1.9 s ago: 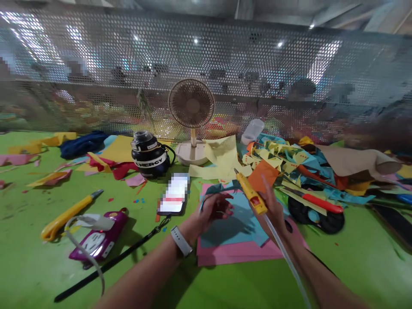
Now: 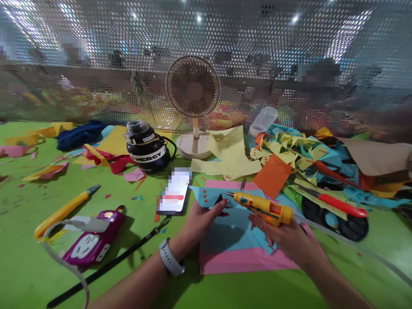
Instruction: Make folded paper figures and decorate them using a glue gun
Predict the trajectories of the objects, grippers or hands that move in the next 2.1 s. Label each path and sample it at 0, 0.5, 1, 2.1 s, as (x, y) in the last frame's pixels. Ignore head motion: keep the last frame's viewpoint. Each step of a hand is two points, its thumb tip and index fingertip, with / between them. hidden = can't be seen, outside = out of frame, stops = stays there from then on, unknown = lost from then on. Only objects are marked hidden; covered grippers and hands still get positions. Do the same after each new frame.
yellow glue gun: (266, 206) (261, 206) (259, 208) (343, 233)
left hand: (230, 201)/(226, 201) (230, 202)/(227, 205) (227, 204)/(227, 207) (225, 200)/(220, 196)

